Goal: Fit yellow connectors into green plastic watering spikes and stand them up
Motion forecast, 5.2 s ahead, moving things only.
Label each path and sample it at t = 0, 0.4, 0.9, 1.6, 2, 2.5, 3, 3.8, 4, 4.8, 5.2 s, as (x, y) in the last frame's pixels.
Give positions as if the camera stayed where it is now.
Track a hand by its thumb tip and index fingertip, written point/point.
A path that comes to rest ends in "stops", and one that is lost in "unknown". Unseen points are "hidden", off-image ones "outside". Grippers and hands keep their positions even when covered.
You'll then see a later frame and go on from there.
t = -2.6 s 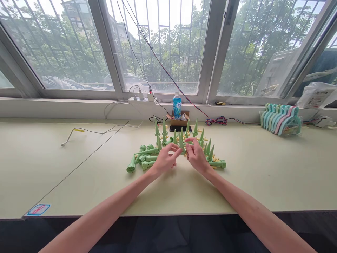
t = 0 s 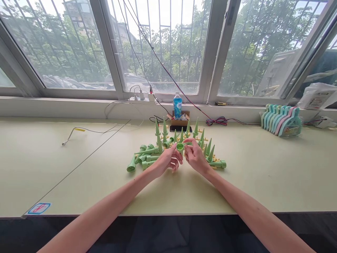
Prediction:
green plastic watering spike: (180, 148) (182, 149) (182, 149) (183, 147) (181, 150) (182, 151) (182, 155) stops
left hand: (178, 143)/(181, 160) (179, 145)/(183, 159) (185, 153)/(182, 154) (184, 153)/(181, 149) (180, 144)/(179, 164) (183, 149)/(182, 160) (186, 154)/(178, 156) (183, 151)/(180, 157) (184, 151)/(181, 156) (186, 152)/(182, 154) (186, 153)/(183, 153)

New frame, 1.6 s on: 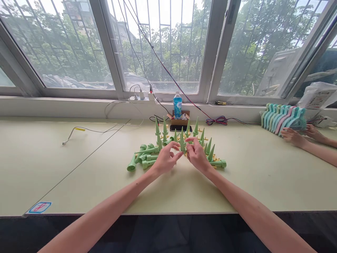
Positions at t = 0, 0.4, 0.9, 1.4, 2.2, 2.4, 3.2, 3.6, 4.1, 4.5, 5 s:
green plastic watering spike: (183, 146) (181, 149) (182, 150) (182, 155) stops
left hand: (185, 152)/(181, 148) (180, 143)/(179, 163) (183, 148)/(182, 160) (186, 153)/(178, 155) (183, 150)/(180, 157) (185, 150)/(181, 155) (186, 152)/(182, 153) (186, 153)/(183, 153) (186, 152)/(182, 153) (186, 152)/(181, 153) (186, 151)/(182, 148)

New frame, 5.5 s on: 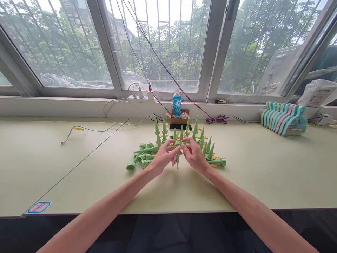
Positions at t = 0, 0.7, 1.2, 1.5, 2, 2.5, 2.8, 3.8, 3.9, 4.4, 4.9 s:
green plastic watering spike: (178, 155) (176, 149) stops
left hand: (183, 147)/(178, 143) (180, 143)/(180, 141) (184, 149)/(183, 145) (183, 148)/(183, 146) (184, 150)/(182, 148) (183, 151)/(181, 152) stops

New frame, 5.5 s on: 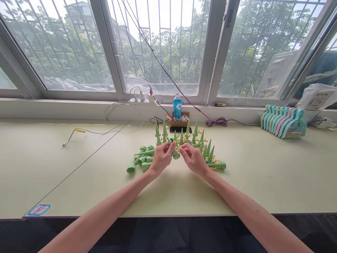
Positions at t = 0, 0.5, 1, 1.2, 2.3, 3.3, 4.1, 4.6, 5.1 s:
green plastic watering spike: (176, 154) (179, 153) (179, 150) (179, 149) (182, 149) (178, 151) (178, 152) (179, 154) (180, 154)
yellow plastic connector: (178, 150) (181, 148) (183, 147) (183, 147) hidden (181, 153) (181, 154) (182, 156) hidden
left hand: (176, 143)/(168, 153) (178, 144)/(174, 152) (184, 152)/(181, 151) (183, 151)/(181, 149) (178, 148)/(177, 149) (180, 148)/(177, 154) (180, 148)/(179, 153) (181, 152)/(181, 155) (175, 153)/(177, 146)
right hand: (180, 149)/(181, 153) (182, 147)/(182, 152) (185, 145)/(183, 147) (184, 145)/(183, 149) (184, 145)/(187, 152) (179, 154)/(184, 156) (178, 155)/(183, 156) stops

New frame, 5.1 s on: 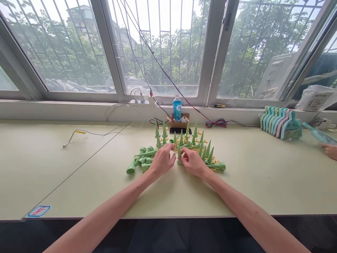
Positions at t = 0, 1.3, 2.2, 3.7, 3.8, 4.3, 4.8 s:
left hand: (175, 154)/(177, 147) (168, 155)/(170, 151) (166, 155)/(169, 159) (170, 158)/(175, 159) (171, 158)/(176, 159) (175, 157)/(177, 161) (175, 146)/(173, 152)
right hand: (180, 158)/(181, 158) (179, 158)/(182, 160) (180, 159)/(185, 160) (180, 159)/(185, 161) (180, 159)/(186, 161) (182, 158)/(188, 159) (176, 159)/(179, 159)

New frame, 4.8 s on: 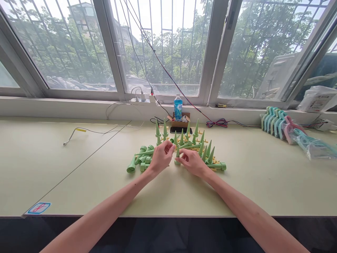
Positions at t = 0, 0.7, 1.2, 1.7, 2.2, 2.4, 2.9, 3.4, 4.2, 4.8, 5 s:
yellow plastic connector: hidden (180, 162) (180, 162) (180, 162) (179, 159) (178, 157) (177, 155) hidden hidden (178, 153) (178, 153)
small yellow valve piece: (174, 145) (176, 147) (177, 148) (181, 147) (182, 149) (180, 149) (178, 150) hidden hidden (179, 150) (179, 150)
left hand: (176, 146)/(173, 151) (177, 147)/(176, 150) (180, 148)/(178, 153) (181, 148)/(178, 156) (181, 152)/(178, 158) (179, 150)/(176, 156) (178, 149)/(175, 155) (181, 151)/(178, 157) (182, 153)/(180, 157) (179, 148)/(176, 154) (179, 148)/(176, 154)
right hand: (176, 158)/(179, 159) (181, 149)/(182, 159) (180, 152)/(179, 157) (181, 151)/(182, 154) (183, 150)/(184, 152) (181, 151)/(183, 152) (180, 154)/(181, 155) (179, 155)/(178, 157) (180, 154)/(183, 160) (181, 153)/(181, 156) (181, 153)/(180, 157)

